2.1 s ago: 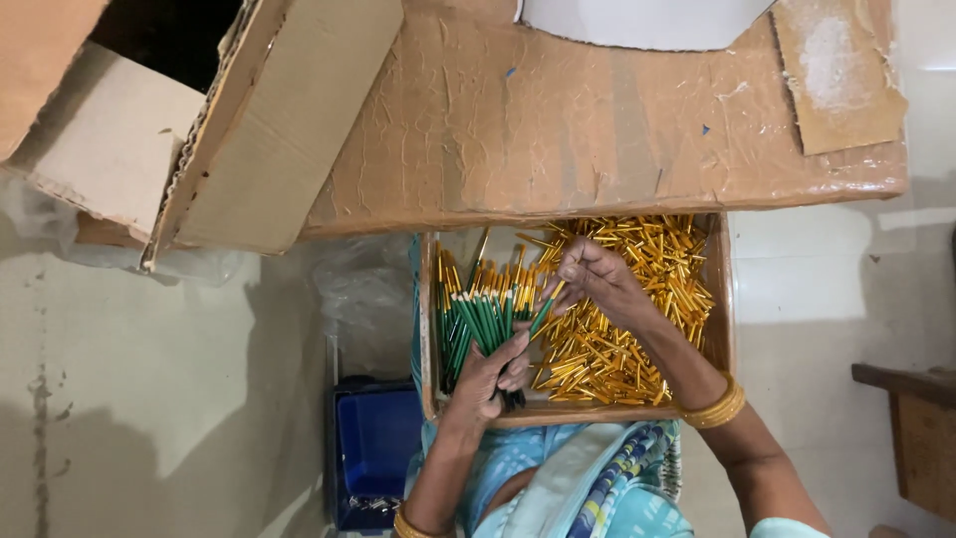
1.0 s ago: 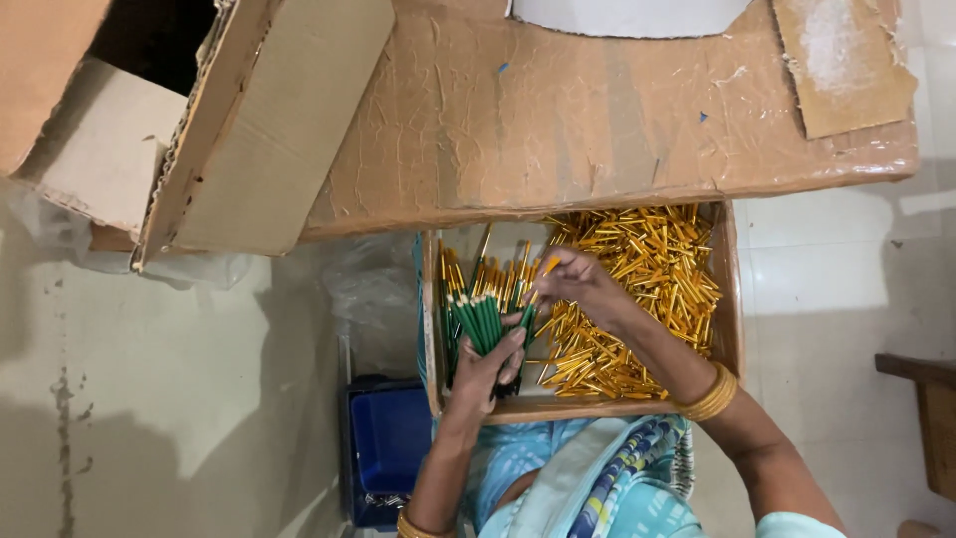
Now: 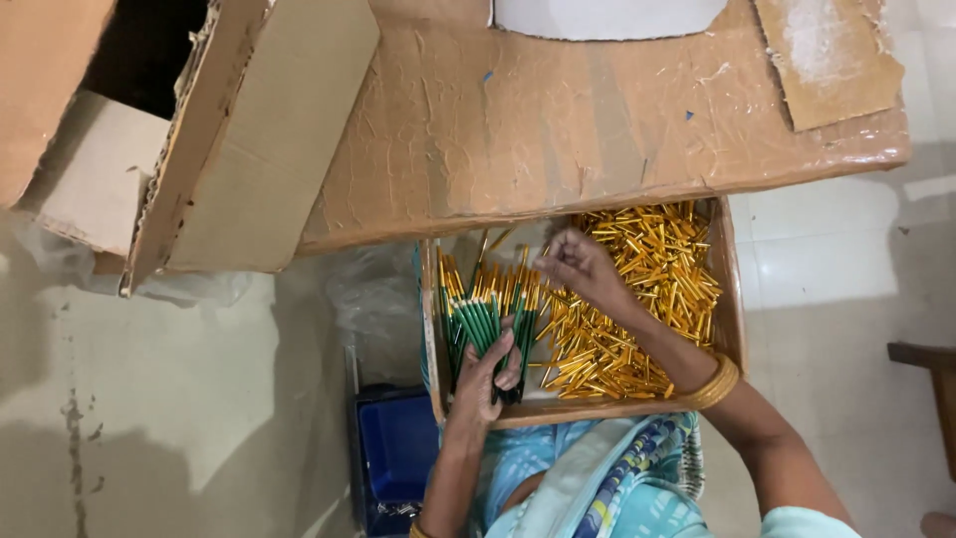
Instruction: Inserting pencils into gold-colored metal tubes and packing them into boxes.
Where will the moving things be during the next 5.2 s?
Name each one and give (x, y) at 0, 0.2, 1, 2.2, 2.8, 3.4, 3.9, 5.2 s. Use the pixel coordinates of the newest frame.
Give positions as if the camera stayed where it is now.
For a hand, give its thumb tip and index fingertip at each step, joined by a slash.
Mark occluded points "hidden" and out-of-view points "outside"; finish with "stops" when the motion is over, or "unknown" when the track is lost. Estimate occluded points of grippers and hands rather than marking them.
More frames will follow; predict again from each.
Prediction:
bundle of green pencils: (484, 336) (484, 338) (496, 344) (487, 353) (468, 344) (506, 350) (507, 336) (481, 343)
left hand: (508, 337)/(513, 321) (509, 337)/(516, 322) (503, 338)/(501, 325) (491, 355)/(485, 334) (493, 348)/(492, 327) (511, 355)/(510, 332) (503, 354)/(503, 318) (490, 350)/(485, 336)
right hand: (541, 262)/(548, 262) (544, 274)/(545, 277) (523, 285)/(517, 286) (553, 284)/(548, 280) (550, 249)/(551, 238) (538, 289)/(535, 302) (550, 247)/(542, 236) (548, 257)/(548, 266)

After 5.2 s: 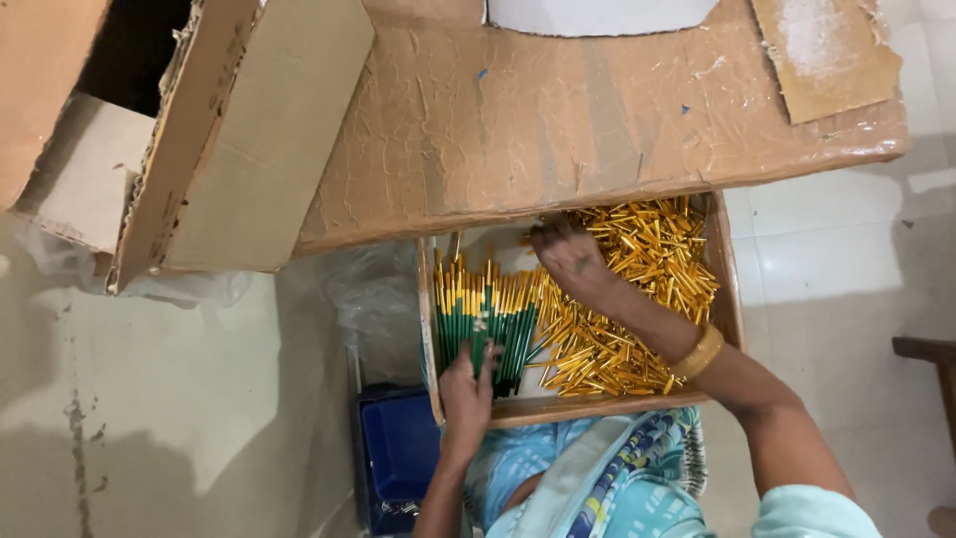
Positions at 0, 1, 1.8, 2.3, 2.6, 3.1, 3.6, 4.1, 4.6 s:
bundle of green pencils: (480, 344) (497, 346) (475, 341) (478, 344) (491, 355) (469, 352) (477, 348) (503, 351) (471, 354)
gold metal tube: hidden hidden (533, 265) (535, 284) hidden hidden hidden hidden hidden
left hand: (488, 351)/(484, 337) (508, 351)/(505, 330) (494, 346)/(499, 327) (505, 349)/(510, 338) (487, 355)/(481, 336) (480, 360)/(482, 348) (495, 349)/(503, 333) (503, 355)/(502, 332) (485, 366)/(491, 356)
right hand: (546, 258)/(546, 266) (525, 294)/(527, 299) (528, 270)/(523, 274) (530, 287)/(526, 292) (523, 291)/(524, 291) (527, 244)/(504, 222) (540, 285)/(535, 287) (525, 295)/(527, 301) (539, 245)/(532, 235)

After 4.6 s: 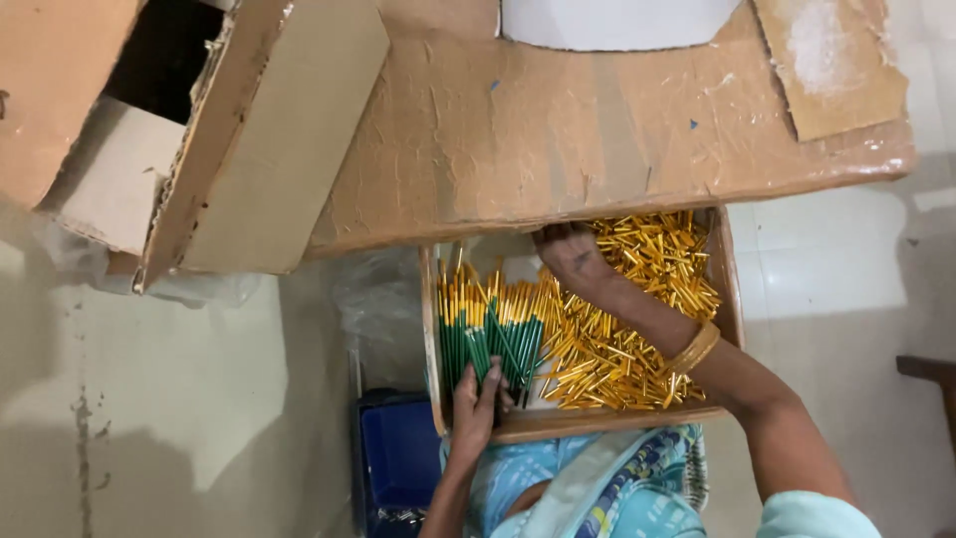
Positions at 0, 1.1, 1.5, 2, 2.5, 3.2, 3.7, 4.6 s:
bundle of green pencils: (480, 356) (480, 346) (487, 349) (481, 346) (495, 352) (483, 347) (476, 339) (511, 346)
gold metal tube: hidden hidden hidden (533, 279) (528, 320) hidden hidden hidden
left hand: (493, 369)/(499, 358) (491, 362)/(495, 351) (497, 366)/(504, 358) (492, 358)/(499, 338) (502, 361)/(500, 345) (492, 360)/(499, 343) (477, 359)/(476, 334) (502, 358)/(513, 343)
right hand: (550, 248)/(543, 238) (543, 259)/(517, 241) (516, 258)/(505, 248) (530, 279)/(525, 285) (534, 308)/(532, 304) (527, 289)/(520, 287) (554, 272)/(552, 274) (542, 282)/(536, 288)

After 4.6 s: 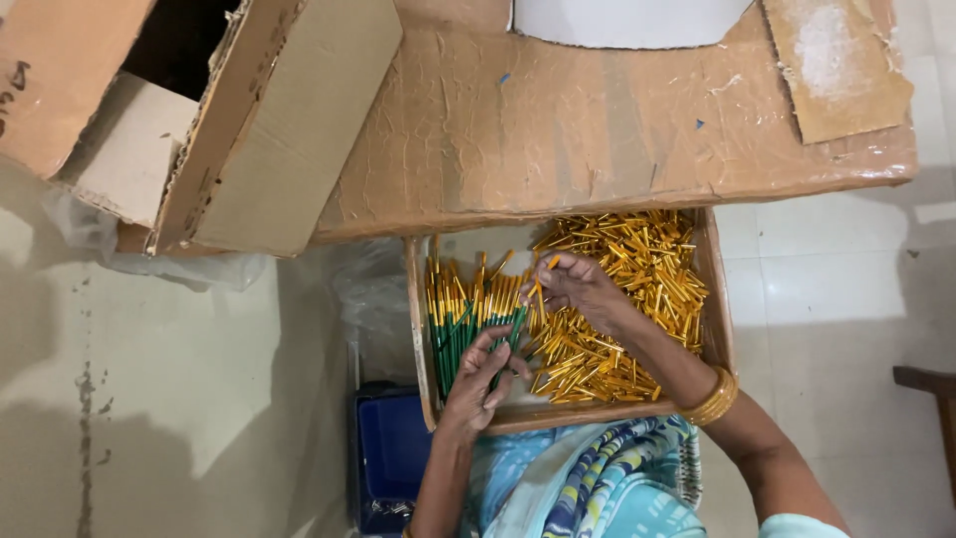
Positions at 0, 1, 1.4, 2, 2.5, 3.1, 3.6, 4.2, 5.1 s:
brown cardboard box of pencils: (194, 117) (194, 117) (194, 117) (213, 70) (219, 69) (238, 69) (235, 82) (238, 89) (166, 60)
thick bundle of green pencils: hidden hidden hidden hidden hidden hidden hidden (247, 77) outside
left hand: (502, 346)/(513, 332) (473, 324)/(461, 298) (213, 133)/(215, 78) (144, 52)/(98, 79) (203, 175)/(182, 186) (107, 82)/(14, 9) (34, 130)/(15, 91) (38, 110)/(7, 78) (305, 177)/(241, 126)
right hand: (543, 272)/(538, 278) (557, 275)/(548, 267) (524, 273)/(513, 259) (301, 151)/(263, 46) (268, 44)/(327, 59) (243, 47)/outside outside (281, 125)/(267, 71) outside

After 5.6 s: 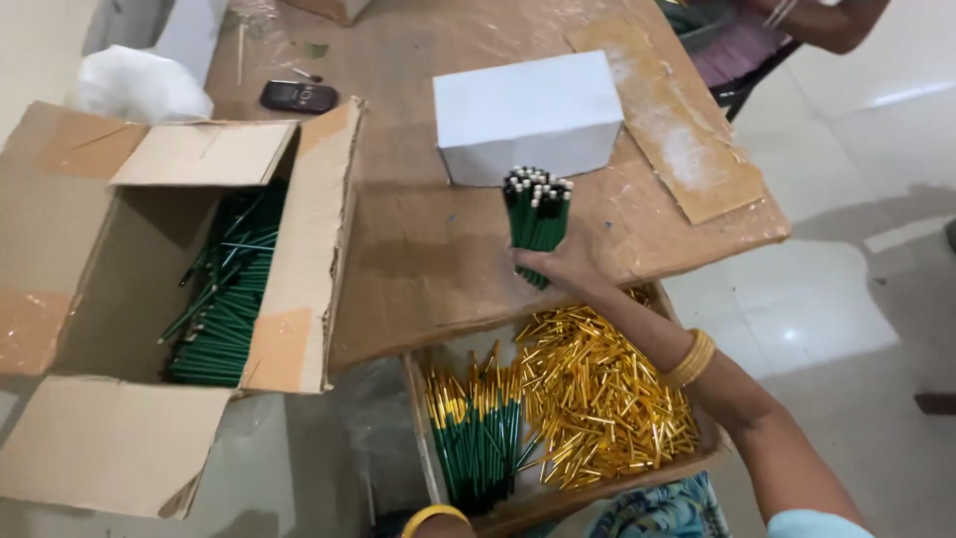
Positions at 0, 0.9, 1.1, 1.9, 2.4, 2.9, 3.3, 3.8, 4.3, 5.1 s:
thick bundle of green pencils: (538, 227) (538, 464) (536, 469) (549, 477) (532, 472) (518, 470) (531, 472) (530, 473) (518, 470) (528, 470)
small bunch of green pencils: hidden hidden hidden hidden (576, 428) (575, 470) (572, 438) (573, 444) (570, 483) (572, 433)
left hand: (444, 407)/(435, 365) (573, 470)/(555, 447) (556, 459)/(546, 447) (562, 473)/(556, 456) (550, 468)/(542, 452) (536, 461)/(532, 450) (552, 470)/(535, 440) (550, 464)/(541, 445) (538, 457)/(526, 445) (547, 462)/(532, 439)
right hand: (515, 258)/(521, 244) (552, 520)/(534, 475) (559, 518)/(542, 466) (564, 453)/(559, 450) (570, 443)/(565, 438) (573, 480)/(547, 467) (542, 457)/(562, 457) (548, 454)/(561, 467) (563, 491)/(547, 464) (548, 444)/(550, 439)

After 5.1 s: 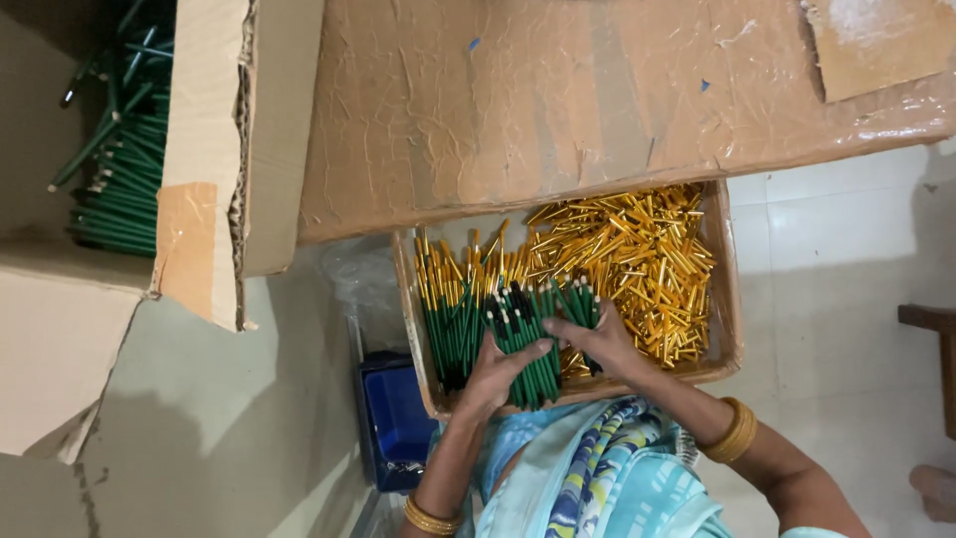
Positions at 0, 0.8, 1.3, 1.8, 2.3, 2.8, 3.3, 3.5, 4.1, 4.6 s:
thick bundle of green pencils: (523, 347) (523, 349) (517, 341) (514, 345) (519, 351) (519, 359) (508, 335) (501, 341) (515, 351) (515, 345)
small bunch of green pencils: (580, 318) (581, 360) (575, 368) (582, 356) (570, 324) (589, 326) (557, 385) (553, 376) (573, 311) (570, 315)
left hand: (546, 345)/(534, 315) (536, 339)/(537, 329) (528, 350)/(526, 327) (532, 349)/(537, 312) (542, 349)/(535, 307) (532, 347)/(542, 317) (528, 360)/(535, 325) (527, 359)/(534, 313) (526, 348)/(537, 324) (532, 344)/(530, 311)
right hand: (550, 324)/(552, 318) (568, 370)/(562, 346) (581, 384)/(548, 354) (572, 349)/(552, 337) (541, 331)/(532, 308) (566, 333)/(560, 315) (562, 389)/(541, 360) (569, 392)/(539, 351) (548, 334)/(544, 304) (544, 344)/(548, 321)

